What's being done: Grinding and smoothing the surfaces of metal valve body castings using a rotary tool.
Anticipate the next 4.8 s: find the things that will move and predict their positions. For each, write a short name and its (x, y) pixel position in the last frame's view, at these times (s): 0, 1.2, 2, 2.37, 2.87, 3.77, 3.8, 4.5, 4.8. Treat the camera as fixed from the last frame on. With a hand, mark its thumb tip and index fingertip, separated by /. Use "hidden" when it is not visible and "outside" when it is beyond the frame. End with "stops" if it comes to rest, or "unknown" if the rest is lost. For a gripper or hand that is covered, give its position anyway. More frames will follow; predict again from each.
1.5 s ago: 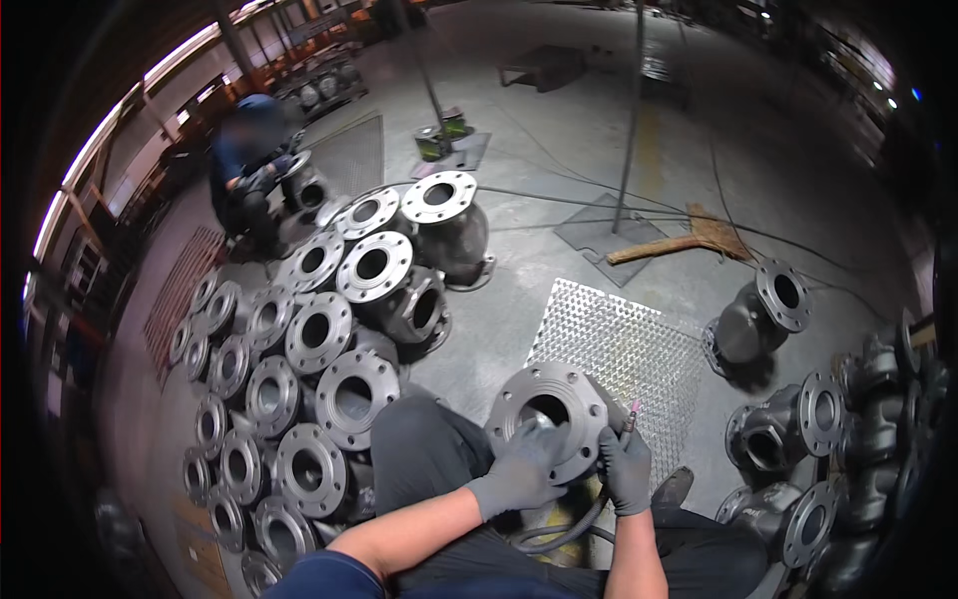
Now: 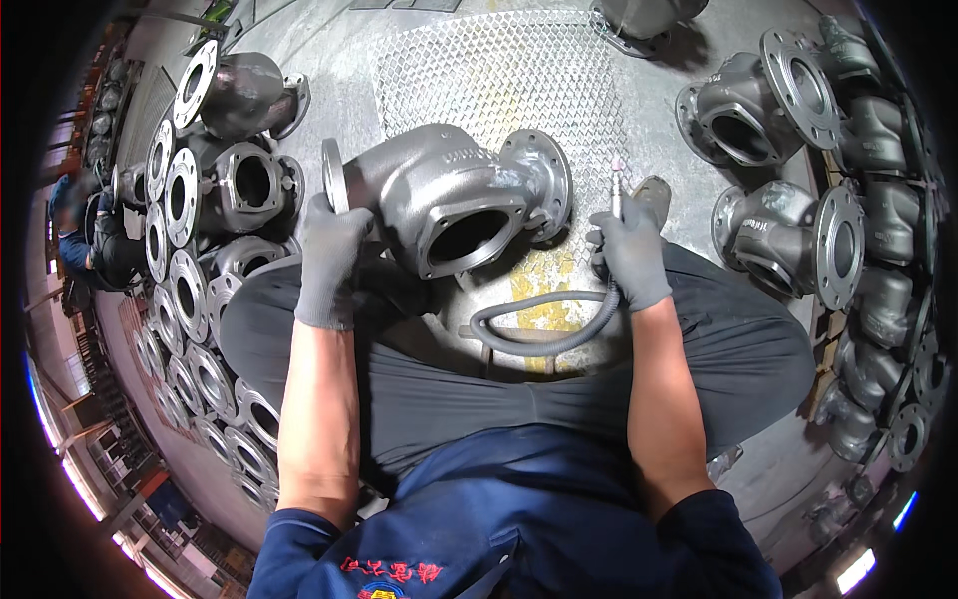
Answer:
flanged grey metal valve body casting: (446, 198) (446, 198) (445, 195) (443, 195) (443, 193) (450, 177) (448, 175) (463, 222) (485, 220)
rotary grinder with pink tip and flexible shaft: (617, 202) (521, 224) (539, 209) (538, 208) (546, 206) (599, 190) (600, 187) (736, 161) (782, 150)
left hand: (359, 213)/(344, 207) (357, 222)/(350, 211) (353, 220)/(348, 212) (350, 216)/(349, 208) (351, 208)/(349, 205) (347, 143)/(359, 146) (351, 142)/(360, 144) (414, 266)/(366, 181) (436, 188)/(441, 113)
right hand: (604, 215)/(604, 196) (532, 248)/(523, 204) (542, 229)/(536, 195) (540, 229)/(537, 197) (545, 222)/(542, 193) (592, 202)/(592, 170) (593, 201)/(595, 169) (727, 187)/(731, 130) (767, 187)/(777, 129)

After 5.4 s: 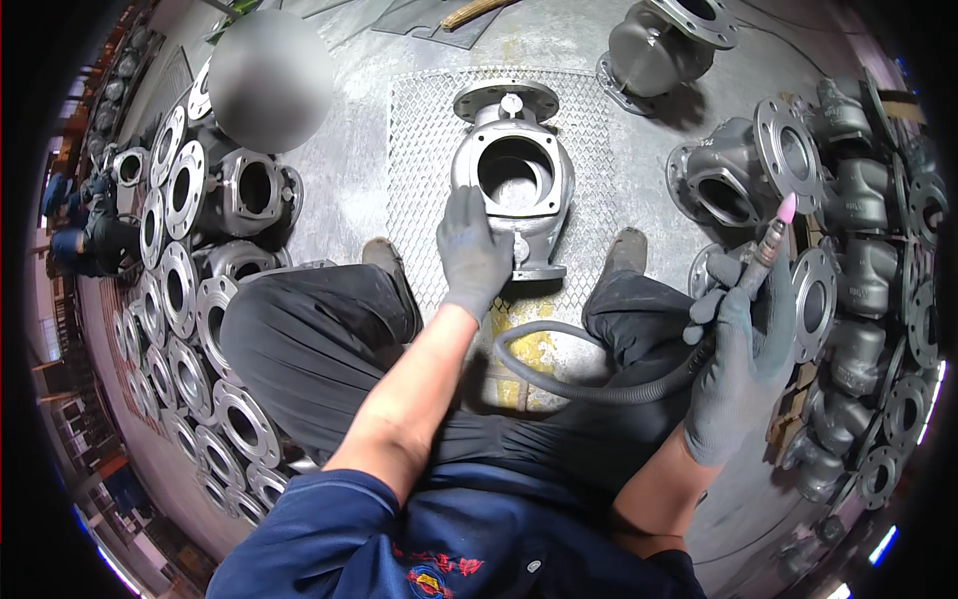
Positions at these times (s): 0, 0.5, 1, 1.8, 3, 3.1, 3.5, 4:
flanged grey metal valve body casting: (509, 180) (501, 184) (476, 193) (422, 224) (422, 229) (417, 233) (417, 232) (415, 224)
rotary grinder with pink tip and flexible shaft: (760, 262) (734, 264) (701, 238) (626, 236) (602, 274) (599, 279) (600, 276) (591, 269)
left hand: (509, 232)/(474, 188) (480, 250)/(496, 240) (418, 235)/(439, 230) (383, 198)/(388, 222) (319, 247)/(335, 244) (310, 248)/(332, 250) (307, 249)/(336, 257) (340, 207)/(349, 211)
right hand: (740, 284)/(764, 239) (713, 293)/(736, 243) (688, 276)/(707, 215) (630, 263)/(633, 212) (604, 291)/(602, 258) (603, 295)/(598, 262) (605, 298)/(596, 258) (595, 291)/(589, 255)

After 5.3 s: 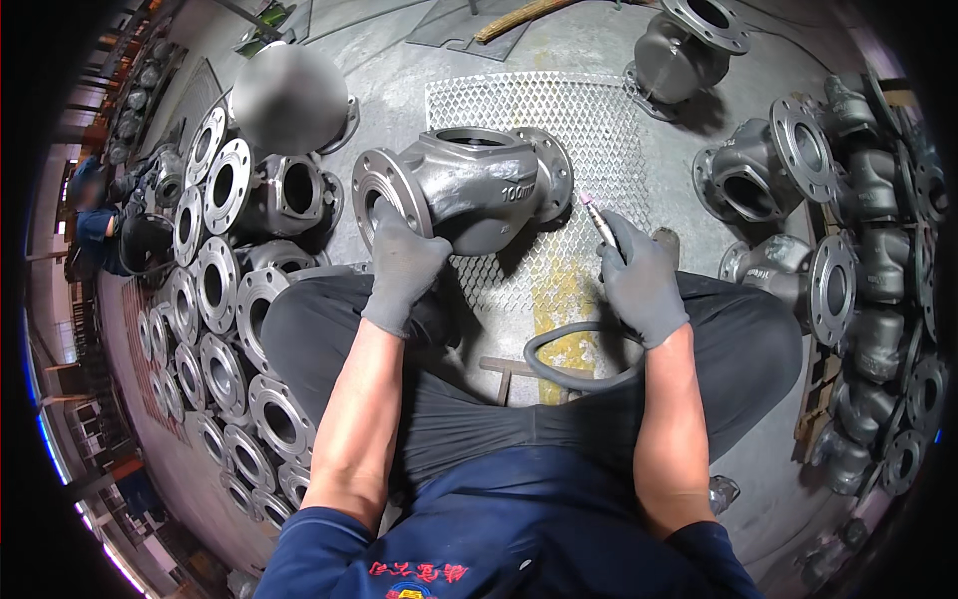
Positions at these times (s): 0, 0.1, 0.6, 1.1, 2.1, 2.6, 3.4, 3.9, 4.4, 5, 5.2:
flanged grey metal valve body casting: (467, 189) (465, 196) (467, 240) (464, 242) (466, 236) (453, 206) (453, 203) (446, 199) (455, 197) (469, 191) (465, 195)
rotary grinder with pink tip and flexible shaft: (606, 234) (605, 233) (595, 243) (569, 222) (560, 212) (538, 222) (484, 174) (475, 184) (576, 173) (602, 232) (578, 229)
left hand: (434, 233)/(403, 209) (427, 249)/(392, 224) (430, 237)/(395, 211) (419, 255)/(393, 218) (424, 226)/(390, 196) (379, 166)/(398, 181) (383, 178)/(390, 184) (397, 179)/(386, 180) (370, 151)/(384, 173) (439, 272)/(374, 201) (422, 261)/(353, 194)
right hand: (608, 250)/(605, 217) (607, 248)/(603, 214) (596, 257)/(589, 224) (582, 227)/(559, 210) (567, 229)/(551, 211) (539, 240)/(535, 217) (499, 178)/(472, 172) (503, 188)/(469, 176) (581, 185)/(570, 167) (598, 242)/(596, 229) (575, 237)/(575, 226)

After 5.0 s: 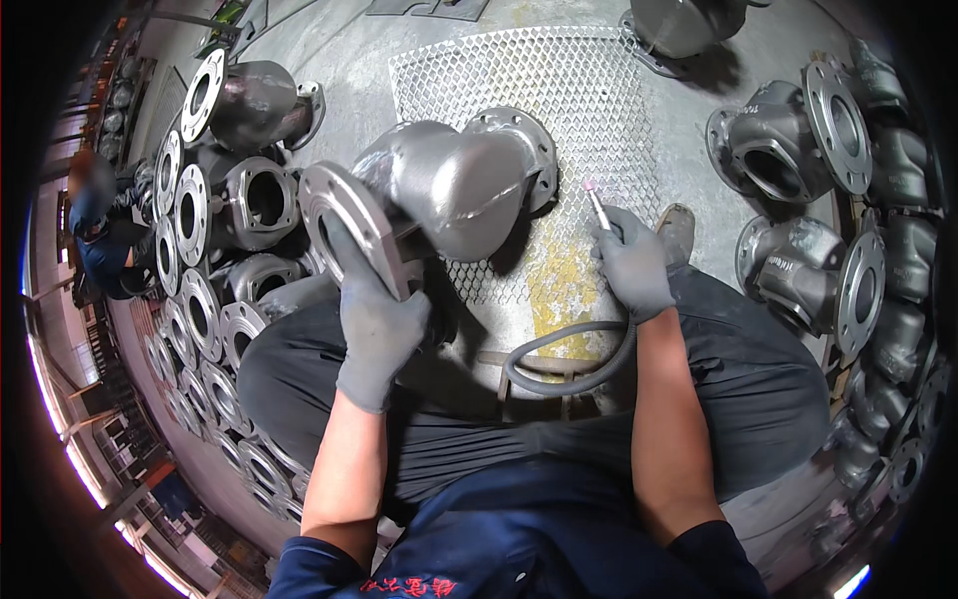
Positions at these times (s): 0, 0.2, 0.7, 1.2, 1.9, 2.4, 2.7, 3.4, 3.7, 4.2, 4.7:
flanged grey metal valve body casting: (437, 192) (434, 196) (417, 209) (424, 208) (425, 196) (437, 192) (433, 235) (420, 229) (419, 225) (414, 204) (463, 165)
rotary grinder with pink tip and flexible shaft: (603, 219) (576, 213) (519, 208) (530, 205) (552, 187) (630, 234) (628, 234) (581, 229) (579, 233) (616, 218) (667, 200)
left hand: (413, 291)/(329, 221) (392, 280)/(304, 219) (358, 305)/(295, 253) (372, 306)/(304, 246) (403, 286)/(309, 230) (437, 277)/(378, 195) (393, 233)/(341, 177) (331, 189)/(322, 169) (307, 175)/(309, 171) (400, 180)/(333, 156) (500, 217)/(543, 117)
right hand: (599, 232)/(597, 214) (573, 225)/(573, 210) (518, 222)/(514, 207) (527, 208)/(520, 214) (541, 190)/(543, 205) (626, 240)/(622, 225) (626, 246)/(620, 224) (584, 246)/(575, 222) (581, 250)/(575, 226) (614, 233)/(607, 210) (665, 219)/(661, 191)

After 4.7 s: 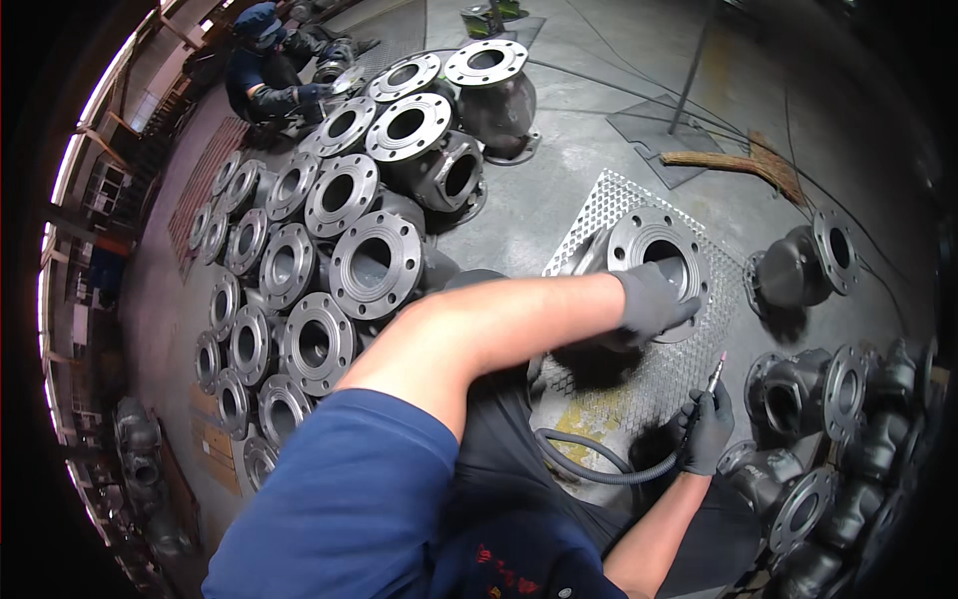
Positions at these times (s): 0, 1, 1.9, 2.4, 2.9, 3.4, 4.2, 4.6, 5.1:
flanged grey metal valve body casting: (632, 282) (491, 216) (478, 219) (491, 224) (482, 211) stops
rotary grinder with pink tip and flexible shaft: (713, 385) (698, 383) (693, 389) (714, 428) (784, 403) (696, 257) (589, 242) (571, 239) (595, 225)
flanged grey metal valve body casting: (798, 267) (798, 267) (798, 267) (798, 267) (798, 267) (798, 267) (802, 268) (803, 291) (796, 318)
left hand: (632, 326)/(690, 289) (522, 249)/(512, 179) (510, 251)/(476, 223) (502, 200)/(465, 165) (720, 390)/(750, 301) (714, 315)/(717, 308) (617, 302)/(612, 296) (595, 292)/(590, 285) (621, 281)/(618, 277)
right hand: (706, 395)/(711, 378) (692, 393)/(697, 378) (686, 395)/(688, 382) (705, 437)/(711, 417) (773, 414)/(775, 381) (800, 307)/(797, 301) (805, 249)/(832, 226) (790, 264)/(825, 268) (759, 317)/(805, 300)

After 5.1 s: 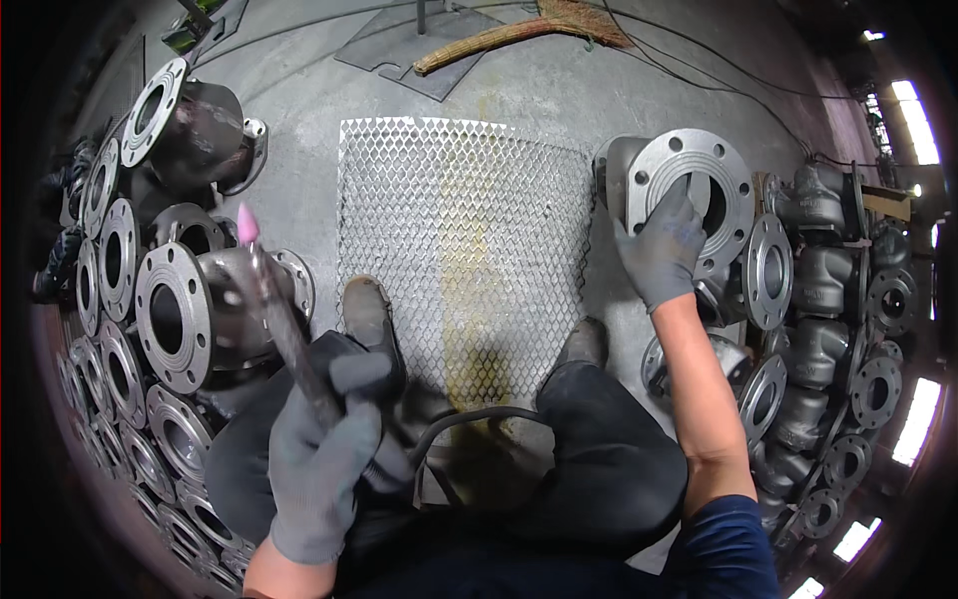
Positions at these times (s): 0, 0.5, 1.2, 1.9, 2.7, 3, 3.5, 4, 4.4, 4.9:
rotary grinder with pink tip and flexible shaft: (289, 332) (563, 142) (391, 235) (311, 342) (378, 372) (325, 362) (278, 295) (319, 292) (377, 318) (531, 394)
flanged grey metal valve body casting: (674, 198) (648, 212) (528, 246) (502, 290) (449, 375) (428, 409) (417, 375) (460, 363) (484, 328) (520, 358)
left hand: (362, 409)/(370, 365) (574, 176)/(554, 169) (426, 288)/(424, 282) (371, 418)/(375, 382) (433, 426)/(413, 405) (372, 411)/(350, 397) (325, 325)/(304, 315) (350, 325)/(345, 330) (409, 359)/(399, 343) (522, 439)/(500, 423)
right hand: (623, 224)/(682, 182) (566, 243)/(637, 196) (638, 194)/(668, 179) (585, 251)/(606, 222) (427, 396)/(508, 321) (425, 365)/(441, 298) (392, 397)/(426, 366) (430, 361)/(452, 333) (494, 332)/(484, 327) (563, 429)/(536, 426)

